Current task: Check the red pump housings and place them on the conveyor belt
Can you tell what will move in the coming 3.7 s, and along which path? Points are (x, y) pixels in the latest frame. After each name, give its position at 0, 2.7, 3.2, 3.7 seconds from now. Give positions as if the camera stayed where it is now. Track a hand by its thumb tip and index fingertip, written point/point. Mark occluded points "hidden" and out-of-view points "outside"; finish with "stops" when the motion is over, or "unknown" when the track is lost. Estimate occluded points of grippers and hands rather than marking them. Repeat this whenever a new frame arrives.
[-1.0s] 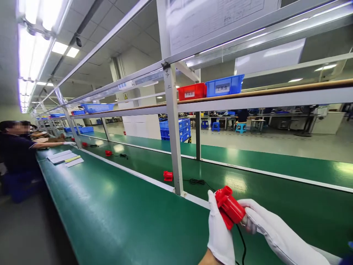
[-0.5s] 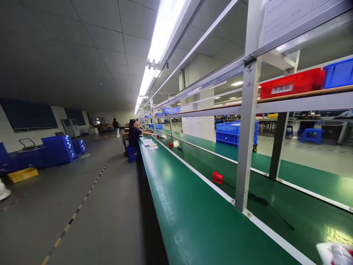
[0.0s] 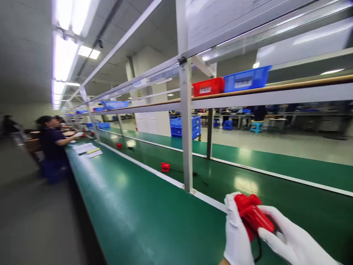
red pump housing with black cord: (253, 214) (187, 167) stops
left hand: (228, 196)/(243, 195) (225, 185)/(224, 176) (270, 204)/(272, 197) (270, 200)/(279, 200)

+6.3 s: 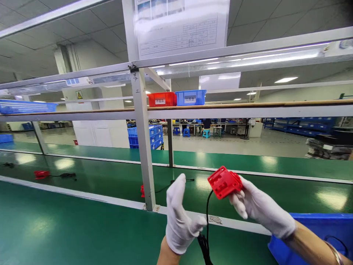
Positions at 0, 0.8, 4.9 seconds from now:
red pump housing with black cord: (225, 183) hidden (160, 184)
left hand: (207, 225)/(182, 185) (185, 192)/(182, 175) (202, 206)/(222, 203)

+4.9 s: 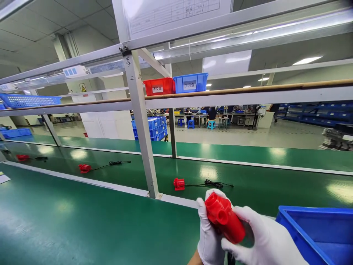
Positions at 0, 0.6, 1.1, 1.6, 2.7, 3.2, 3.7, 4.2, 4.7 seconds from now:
red pump housing with black cord: (223, 216) (226, 220) (225, 209) (275, 147) (286, 194) stops
red pump housing with black cord: hidden hidden hidden hidden hidden outside (285, 237) (217, 201) (212, 197)
left hand: (199, 198)/(220, 195) (230, 248)/(208, 204) (239, 249)/(207, 193) (186, 191)/(180, 172) (200, 185)/(193, 170) (210, 194)/(206, 177) (211, 193)/(210, 179) (202, 194)/(202, 180) (194, 192)/(200, 183)
right hand: (227, 235)/(226, 211) (234, 226)/(237, 234) (246, 205)/(232, 219) (282, 142)/(286, 154) (313, 210)/(325, 214) outside unknown

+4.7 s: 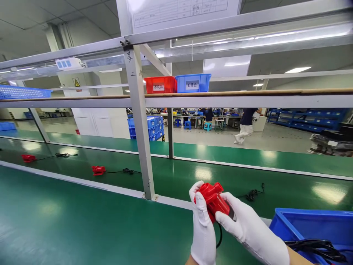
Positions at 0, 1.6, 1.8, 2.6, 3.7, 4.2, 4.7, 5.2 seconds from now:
red pump housing with black cord: (212, 200) (218, 221) (219, 219) (245, 158) (288, 198) stops
red pump housing with black cord: hidden hidden hidden hidden hidden hidden (330, 191) (223, 211)
right hand: (213, 214)/(215, 209) (236, 239)/(222, 239) (241, 235)/(227, 231) (264, 155)/(250, 167) (279, 183)/(284, 184) unknown

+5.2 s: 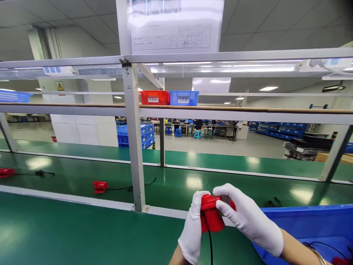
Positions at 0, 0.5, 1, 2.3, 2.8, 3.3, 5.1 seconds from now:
red pump housing with black cord: (212, 212) (209, 208) (211, 209) (215, 221) (222, 197) (221, 192) (267, 195)
left hand: (195, 193)/(209, 193) (189, 199)/(198, 194) unknown
right hand: (216, 204)/(213, 200) (209, 222)/(209, 211) (215, 222)/(212, 199) (229, 228)/(219, 234) (233, 186)/(237, 215) (229, 184)/(232, 208) (310, 225)/(323, 231)

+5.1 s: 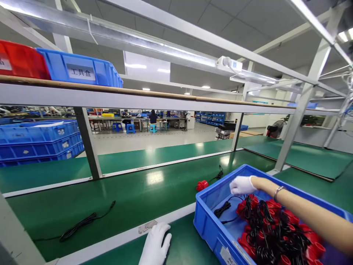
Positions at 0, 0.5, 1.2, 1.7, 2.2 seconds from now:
red pump housing with black cord: hidden (244, 213) (181, 212) (132, 232) (140, 236)
left hand: (170, 234)/(171, 228) (169, 234)/(171, 231) (162, 250)/(155, 202) (108, 233)/(142, 222) (116, 241)/(147, 223)
right hand: (230, 193)/(236, 194) (243, 215)/(249, 211) (185, 192)/(208, 204) (138, 242)/(142, 234) (139, 256)/(145, 243)

